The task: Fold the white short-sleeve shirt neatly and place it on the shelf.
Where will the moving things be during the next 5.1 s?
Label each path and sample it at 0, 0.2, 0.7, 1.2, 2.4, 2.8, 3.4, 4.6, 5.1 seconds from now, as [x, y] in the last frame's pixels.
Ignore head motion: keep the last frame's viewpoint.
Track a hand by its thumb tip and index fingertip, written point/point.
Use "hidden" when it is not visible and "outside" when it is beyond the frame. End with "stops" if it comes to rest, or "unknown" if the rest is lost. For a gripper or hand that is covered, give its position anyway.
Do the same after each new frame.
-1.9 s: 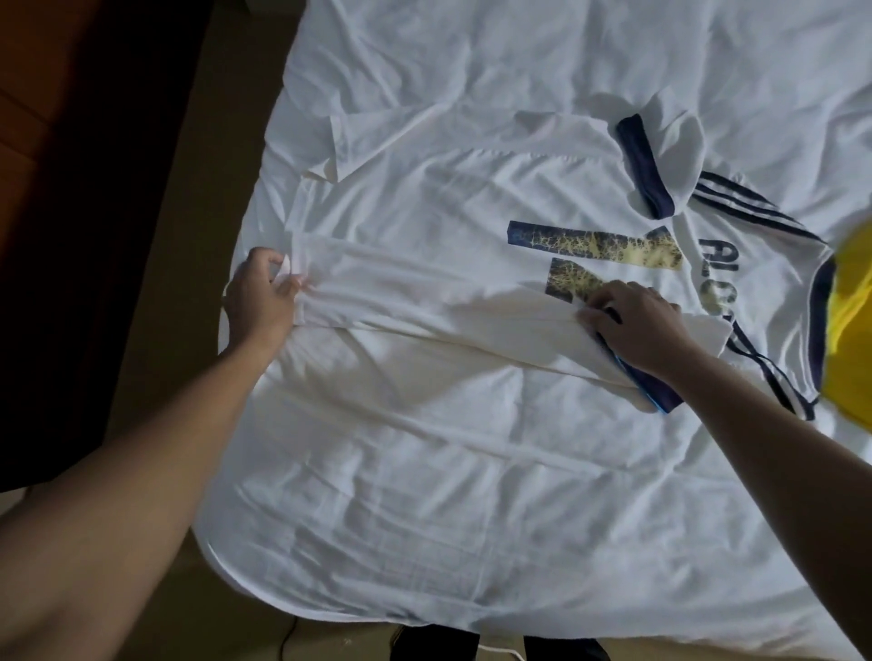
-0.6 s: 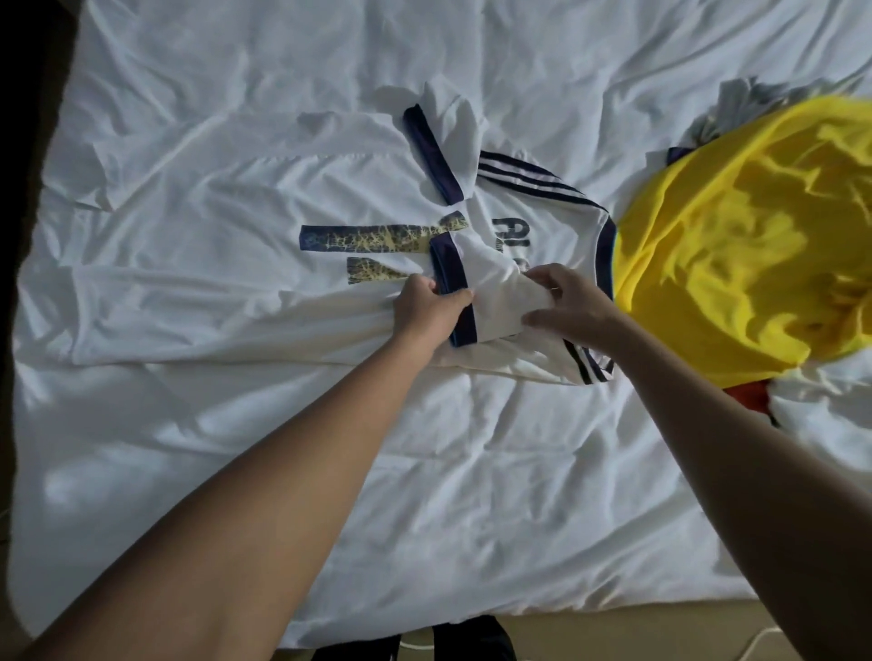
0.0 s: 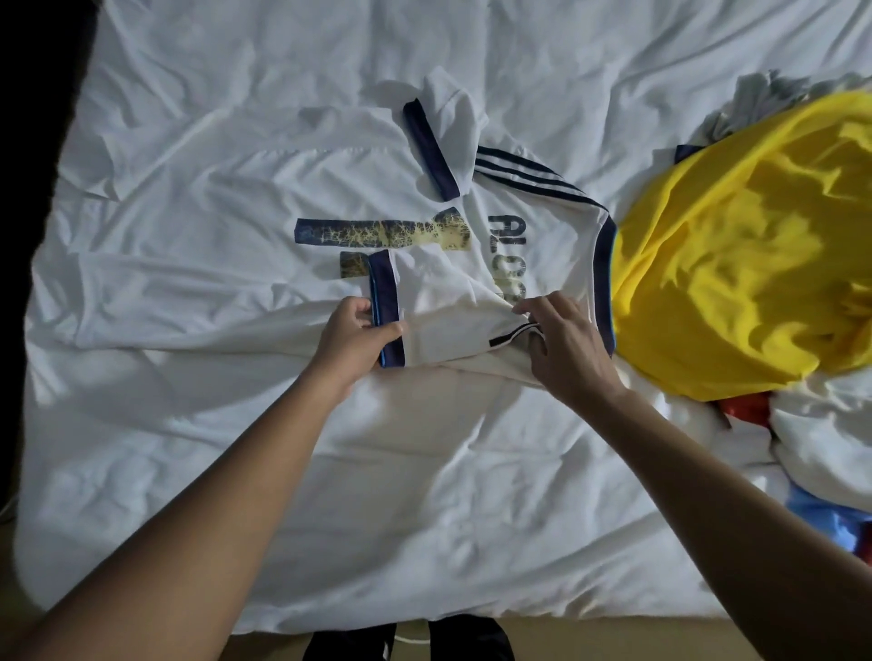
white jersey with navy trim: [341, 245] [342, 246] [341, 246] [341, 249] [324, 234] [304, 237] [310, 197] [336, 251] [352, 256]
left hand: [401, 322]/[379, 309] [386, 304]/[367, 281] [375, 324]/[349, 296] [384, 331]/[360, 305] [94, 296]/[57, 266] [66, 320]/[55, 330] [135, 267]/[138, 239] [269, 220]/[276, 208] [360, 316]/[375, 272]
right hand: [548, 334]/[520, 309] [566, 331]/[541, 318] [574, 334]/[564, 324] [488, 333]/[492, 297] [277, 296]/[284, 261] [247, 271]/[265, 269] [296, 245]/[300, 228] [575, 154]/[550, 150] [530, 348]/[511, 311]

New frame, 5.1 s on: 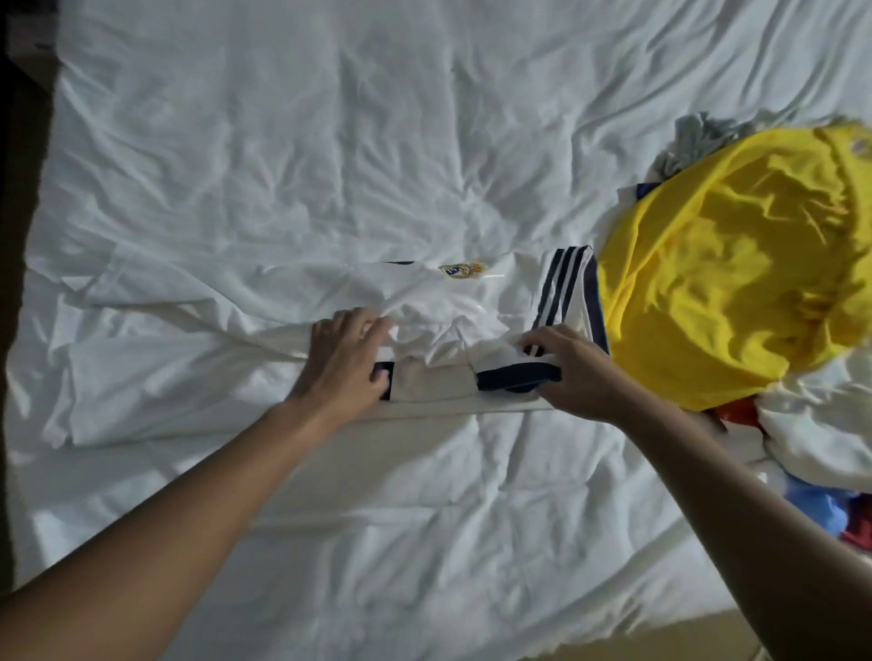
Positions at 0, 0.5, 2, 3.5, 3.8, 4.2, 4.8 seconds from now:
white jersey with navy trim: [361, 320] [369, 339] [359, 341] [320, 334] [324, 342] [309, 347] [276, 371]
left hand: [375, 377]/[385, 332] [477, 341]/[460, 336] [446, 317]/[432, 309] [25, 327]/[31, 323] [84, 394]/[90, 388] [67, 399]/[94, 391] [95, 427]/[78, 432]
right hand: [544, 387]/[520, 353] [558, 281]/[545, 286] [538, 322]/[554, 276] [251, 329]/[238, 315] [261, 371]/[240, 349] [197, 378]/[197, 370] [117, 314]/[134, 294]

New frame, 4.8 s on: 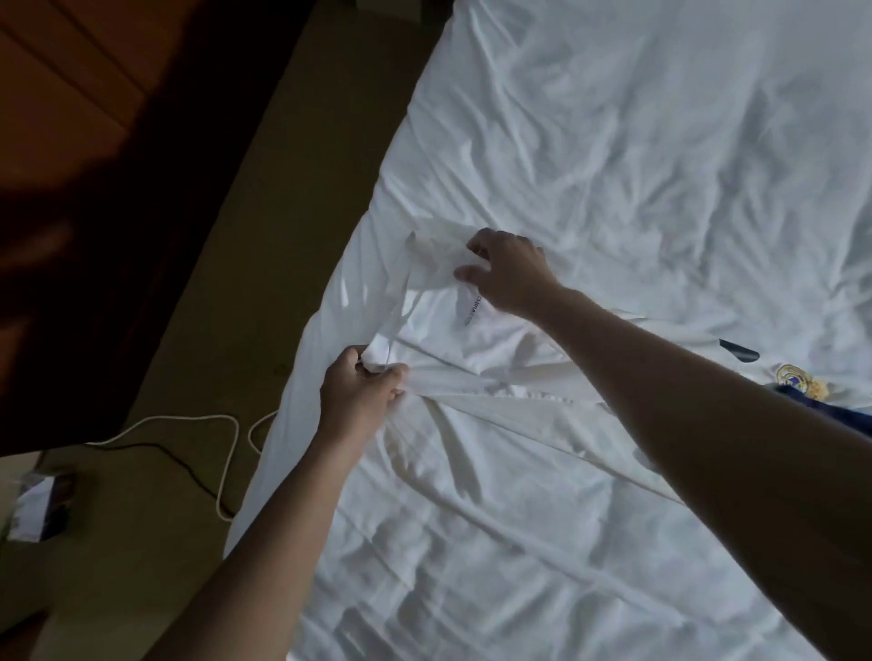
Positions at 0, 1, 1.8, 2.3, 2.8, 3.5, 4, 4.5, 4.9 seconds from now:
white jersey with navy trim: [599, 402] [757, 427] [734, 439] [791, 439] [825, 464] outside [868, 484] [856, 503] [859, 507]
left hand: [405, 368]/[388, 365] [670, 471]/[702, 463] [617, 431]/[572, 406] [597, 443]/[590, 441] [648, 476]/[658, 458] outside [836, 495]/[773, 472] [823, 516]/[791, 511] [807, 503]/[779, 504]
right hand: [458, 270]/[469, 254] [748, 334]/[708, 335] [712, 416]/[709, 366] [665, 361]/[684, 325] [679, 349]/[675, 360] outside outside outside [814, 422]/[794, 377]

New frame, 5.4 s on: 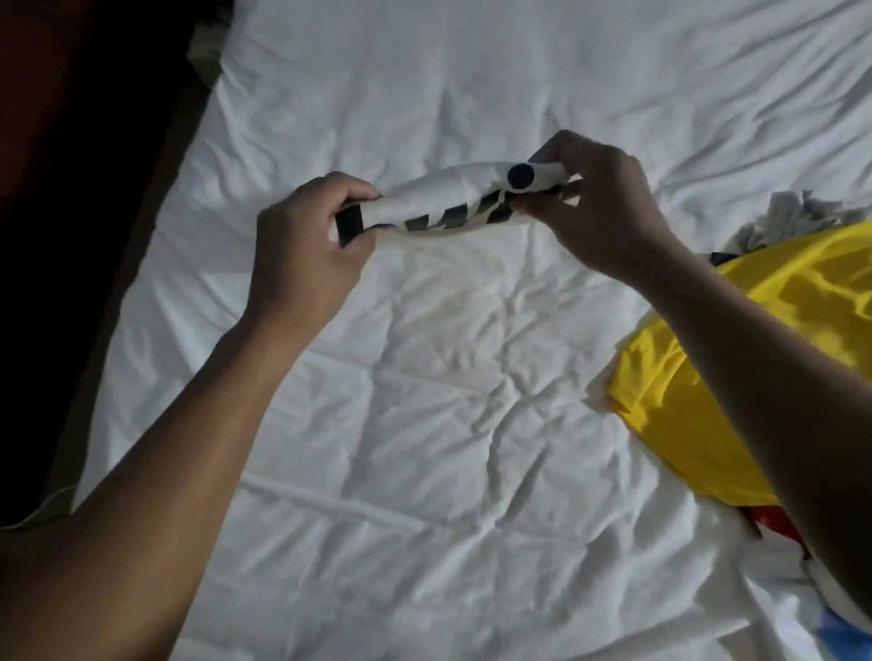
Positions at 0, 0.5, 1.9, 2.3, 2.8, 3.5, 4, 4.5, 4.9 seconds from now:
white jersey with navy trim: [450, 202] [427, 367] [413, 403] [418, 399] [421, 400] [420, 396] [417, 401] stops
left hand: [373, 233]/[371, 201] [358, 461]/[386, 423] [347, 420]/[338, 422] [343, 399]/[344, 416] [356, 334]/[348, 354] [354, 325]/[353, 345] [345, 432]/[342, 454] [347, 442]/[336, 457] [335, 433]/[335, 449]
right hand: [518, 196]/[534, 182] [516, 441]/[495, 412] [478, 427]/[485, 440] [483, 409]/[491, 418] [489, 345]/[486, 361] [479, 336]/[489, 349] [481, 443]/[499, 479] [480, 442]/[506, 466] [501, 438]/[502, 454]

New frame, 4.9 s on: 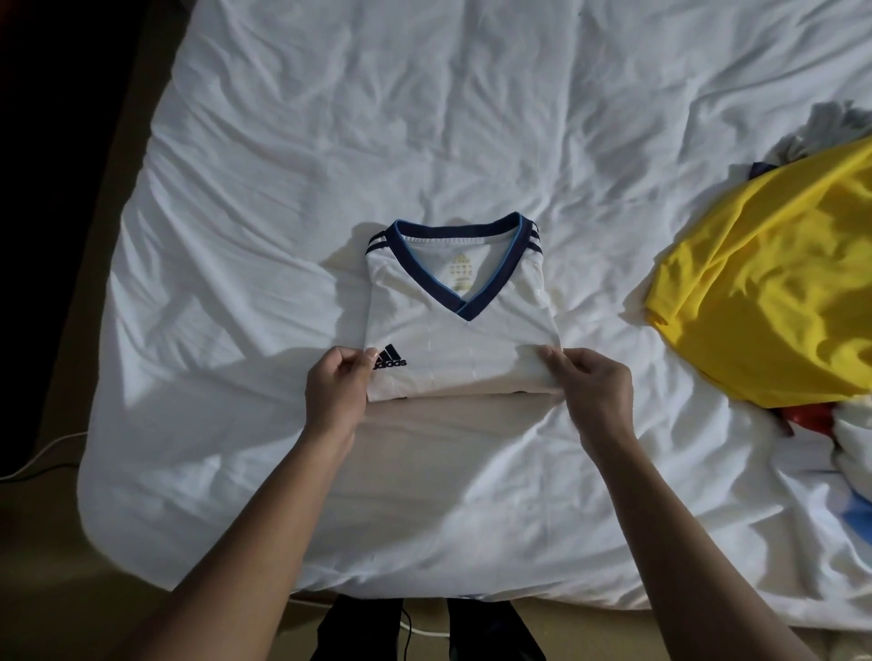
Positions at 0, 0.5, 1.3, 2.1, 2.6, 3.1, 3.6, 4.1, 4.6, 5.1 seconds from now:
white jersey with navy trim: [461, 316] [461, 313] [459, 305] [423, 287] [38, 265] hidden hidden hidden hidden hidden
left hand: [370, 349]/[370, 365] [388, 270]/[381, 279] [403, 313]/[381, 267] [355, 313]/[350, 236] outside unknown
right hand: [547, 344]/[546, 362] [525, 277]/[529, 296] [524, 296]/[550, 259] [502, 300]/[510, 243] [248, 261]/[218, 97] unknown

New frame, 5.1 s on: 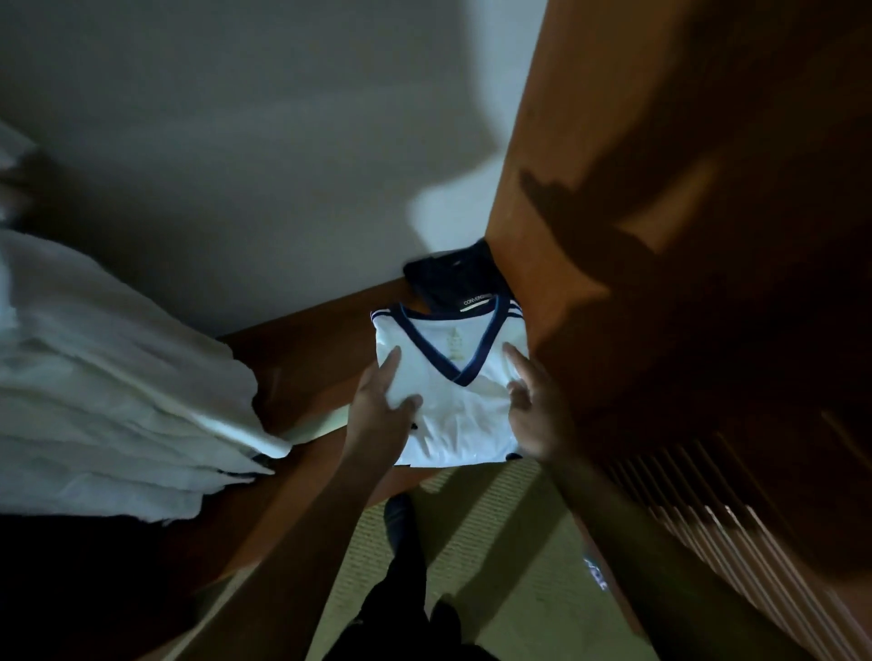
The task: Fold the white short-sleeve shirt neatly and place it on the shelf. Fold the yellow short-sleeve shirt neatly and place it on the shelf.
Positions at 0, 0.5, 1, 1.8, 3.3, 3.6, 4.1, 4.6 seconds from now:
white jersey with navy trim: [454, 388] [462, 296] [464, 279] [464, 278] [464, 278] [464, 278] hidden hidden
left hand: [412, 398]/[395, 348] [435, 303]/[426, 279] [448, 296]/[439, 277] [443, 286]/[423, 276] [555, 307]/[563, 301] [761, 493]/[777, 496] outside unknown
right hand: [512, 383]/[505, 345] [508, 296]/[494, 268] [493, 280]/[485, 257] [476, 308]/[473, 284] [655, 389]/[673, 379] outside unknown

